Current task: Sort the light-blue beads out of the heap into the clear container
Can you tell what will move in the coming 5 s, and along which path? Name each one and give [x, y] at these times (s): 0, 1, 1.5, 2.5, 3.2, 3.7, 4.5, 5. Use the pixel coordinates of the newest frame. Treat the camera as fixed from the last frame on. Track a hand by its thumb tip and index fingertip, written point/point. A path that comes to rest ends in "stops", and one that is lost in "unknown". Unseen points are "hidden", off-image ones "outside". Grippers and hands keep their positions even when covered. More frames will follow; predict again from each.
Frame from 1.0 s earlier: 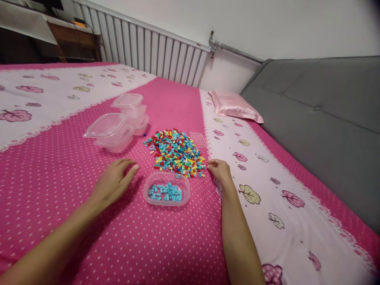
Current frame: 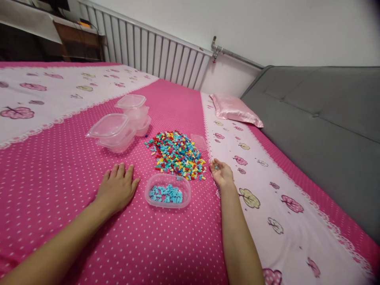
handful of light-blue beads: [217, 167] [213, 162] [212, 159] hidden hidden hidden [218, 166] [216, 166]
right hand: [215, 160]/[216, 160] [201, 164]/[201, 164] [210, 159]/[212, 160] [199, 165]/[198, 162] [199, 168]/[196, 164] [200, 165]/[198, 164] [222, 161]/[221, 158] [214, 157]/[214, 160]

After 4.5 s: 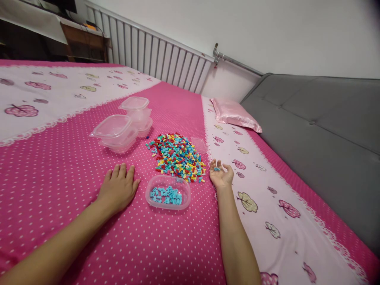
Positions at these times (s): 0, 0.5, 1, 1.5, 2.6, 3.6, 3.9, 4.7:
right hand: [222, 164]/[220, 162] [214, 160]/[213, 163] [198, 167]/[199, 166] [201, 165]/[201, 164] [199, 165]/[199, 163] [211, 160]/[213, 160] [219, 163]/[218, 161] [197, 169]/[199, 167]

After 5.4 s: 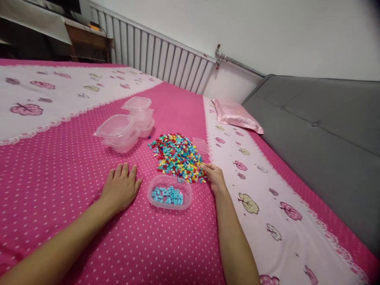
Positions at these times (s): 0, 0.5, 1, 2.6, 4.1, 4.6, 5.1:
right hand: [201, 166]/[204, 166] [219, 164]/[218, 162] [202, 170]/[201, 168] [201, 170]/[203, 169] [200, 179]/[204, 183] [204, 166]/[206, 168] [215, 163]/[214, 162]

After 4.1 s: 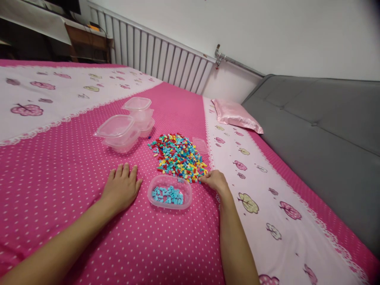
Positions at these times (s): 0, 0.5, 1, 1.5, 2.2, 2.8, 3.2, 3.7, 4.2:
handful of light-blue beads: hidden hidden [213, 169] hidden hidden [208, 169] [196, 170] hidden hidden
right hand: [200, 179]/[204, 183] [204, 166]/[205, 168] [215, 163]/[214, 161] [199, 172]/[198, 171] [199, 175]/[200, 174] [210, 163]/[211, 159] [209, 156]/[196, 155] [200, 158]/[194, 158] [175, 179]/[191, 159]

